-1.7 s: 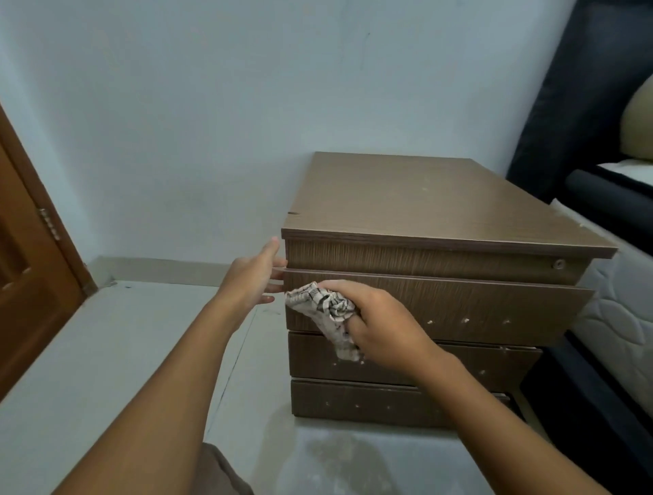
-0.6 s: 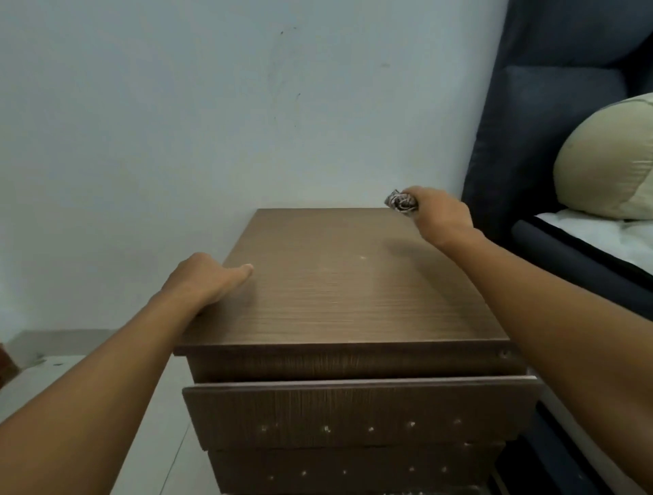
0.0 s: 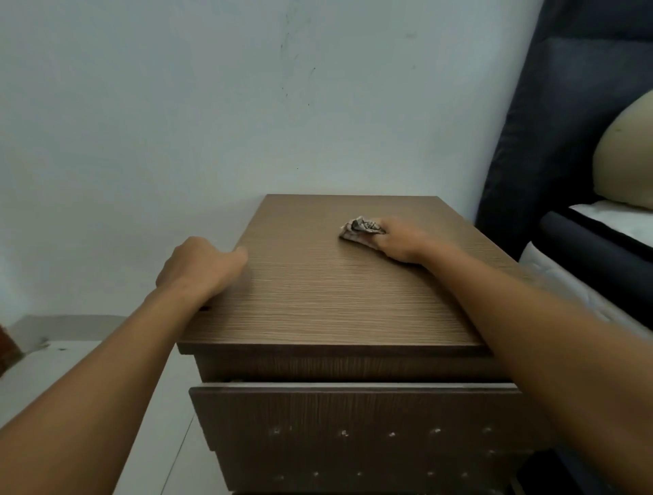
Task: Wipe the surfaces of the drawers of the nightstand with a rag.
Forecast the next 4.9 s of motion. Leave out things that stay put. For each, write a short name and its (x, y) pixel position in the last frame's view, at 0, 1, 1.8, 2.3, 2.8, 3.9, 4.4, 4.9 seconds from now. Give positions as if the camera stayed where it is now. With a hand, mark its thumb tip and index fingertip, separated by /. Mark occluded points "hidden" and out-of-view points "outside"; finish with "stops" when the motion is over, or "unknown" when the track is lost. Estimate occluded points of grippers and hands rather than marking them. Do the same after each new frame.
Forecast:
checkered rag: (360, 231) (395, 366) (582, 480) (495, 419) (310, 424) (211, 257) (162, 304) (247, 333)
left hand: (242, 250)/(220, 276) (183, 361)/(200, 384) (203, 377)/(197, 400) (202, 374)/(195, 382) (201, 376)/(203, 385) (192, 380)/(204, 374) (192, 394)/(203, 388) (190, 418)/(198, 390)
right hand: (355, 235)/(358, 236) (418, 383)/(393, 338) (602, 486)/(603, 464) (461, 449)/(517, 413) (290, 455)/(323, 403) (244, 265)/(212, 230) (194, 302)/(156, 295) (262, 308)/(233, 292)

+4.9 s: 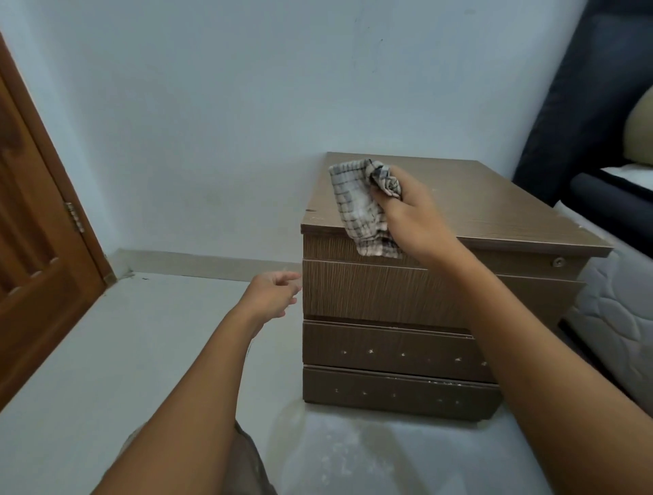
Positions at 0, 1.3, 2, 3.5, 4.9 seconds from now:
checkered rag: (364, 204) (304, 266) (424, 353) (505, 348) (311, 333)
left hand: (300, 283)/(300, 271) (285, 297)/(299, 277) (321, 333)/(309, 317) (312, 316)/(305, 323) (297, 355)/(308, 330)
right hand: (376, 187)/(359, 177) (314, 268)/(293, 244) (435, 341)/(426, 333) (520, 367)/(510, 335) (323, 346)/(319, 319)

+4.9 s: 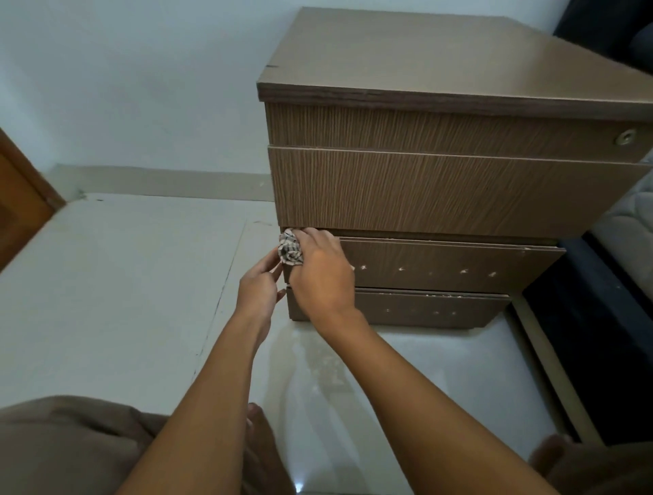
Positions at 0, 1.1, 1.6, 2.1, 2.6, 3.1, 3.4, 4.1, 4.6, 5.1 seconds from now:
checkered rag: (291, 248) (348, 287) (471, 303) (554, 257) (500, 261) (540, 300) (521, 290) (471, 277) (411, 277) (335, 276)
left hand: (275, 275)/(288, 245) (281, 277)/(285, 260) (313, 262)/(288, 245) (316, 255)/(283, 245) (315, 254)/(283, 246) (312, 257)/(286, 246) (300, 259)/(288, 248) (290, 261)/(285, 250) (284, 268)/(282, 248) (279, 267)/(290, 244)
right hand: (306, 263)/(300, 231) (358, 274)/(351, 252) (477, 299)/(480, 290) (549, 290)/(579, 245) (486, 282)/(474, 244) (549, 302)/(577, 286) (519, 286)/(555, 273) (448, 282)/(488, 265) (389, 285)/(424, 264) (317, 293)/(344, 259)

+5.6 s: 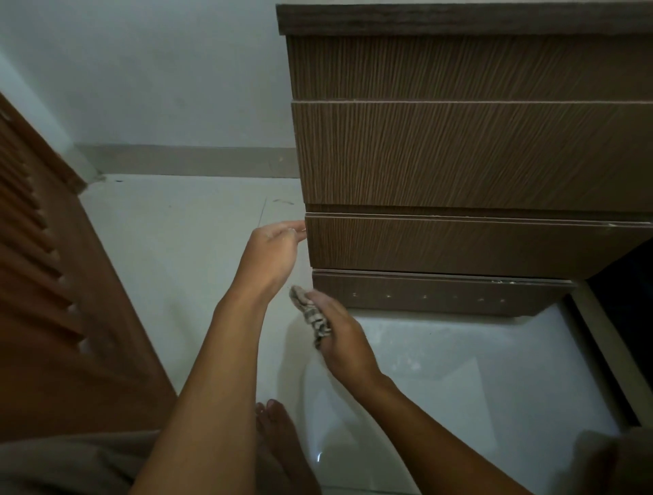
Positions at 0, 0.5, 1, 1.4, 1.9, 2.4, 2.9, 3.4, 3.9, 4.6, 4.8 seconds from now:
checkered rag: (310, 313) (317, 320) (440, 308) (568, 316) (589, 302) (574, 296) (561, 297) (545, 295) (511, 292) (373, 288) (323, 286)
left hand: (289, 235)/(308, 223) (294, 231)/(311, 223) (332, 269)/(323, 259) (328, 273)/(325, 274) (333, 271)/(320, 270) (330, 272)/(314, 274) (330, 273)/(318, 274) (329, 272)/(315, 275) (325, 275)/(320, 276) (310, 287)/(321, 278) (296, 293)/(319, 281)
right hand: (324, 330)/(310, 287) (333, 331)/(314, 287) (443, 305)/(443, 296) (561, 334)/(571, 297) (598, 330)/(605, 288) (588, 314)/(588, 276) (571, 318)/(557, 282) (553, 315)/(534, 280) (510, 315)/(491, 280) (373, 306)/(361, 274) (326, 300)/(314, 270)

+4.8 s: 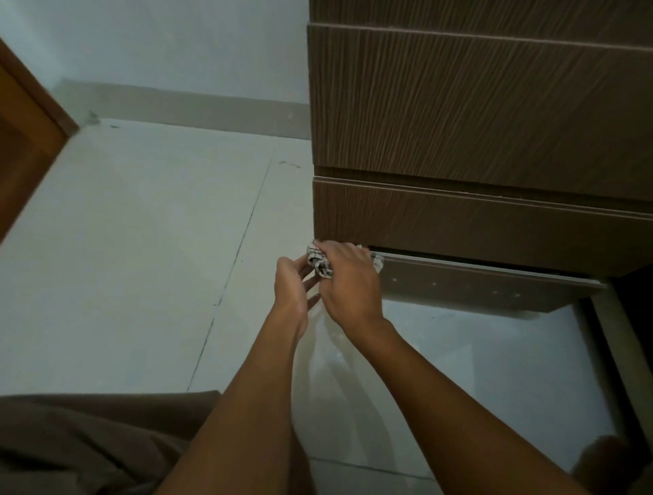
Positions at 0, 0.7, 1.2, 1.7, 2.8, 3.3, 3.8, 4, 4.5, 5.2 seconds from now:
checkered rag: (326, 261) (332, 267) (419, 311) (532, 333) (488, 297) (405, 285) (296, 305) (328, 321) (327, 301) (329, 262)
left hand: (296, 266)/(322, 255) (283, 272)/(306, 260) (324, 254)/(315, 250) (327, 251)/(318, 247) (328, 243)/(318, 247) (327, 240)/(322, 248) (313, 240)/(319, 250) (311, 240)/(316, 253) (307, 240)/(317, 255) (293, 242)/(312, 254)
right hand: (329, 276)/(318, 243) (344, 284)/(317, 249) (424, 300)/(421, 290) (540, 330)/(550, 325) (466, 303)/(509, 291) (383, 297)/(414, 277) (297, 299)/(296, 282) (337, 315)/(339, 305) (335, 298)/(333, 284) (330, 285)/(312, 245)

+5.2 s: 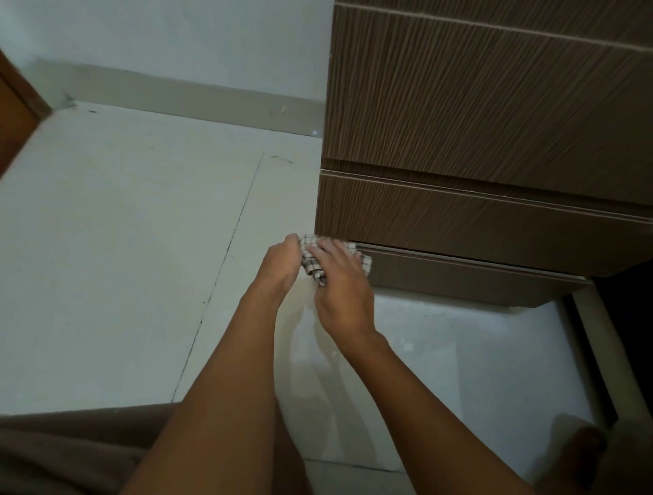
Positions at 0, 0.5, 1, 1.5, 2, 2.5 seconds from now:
checkered rag: (329, 259) (357, 278) (473, 165) outside outside outside
brown wood-grain drawer: (442, 277) (456, 278) stops
left hand: (291, 238)/(309, 251) (335, 256)/(348, 263) (429, 119)/(426, 139) unknown
right hand: (329, 282)/(311, 241) (366, 255)/(355, 248) (522, 102)/(509, 83) unknown

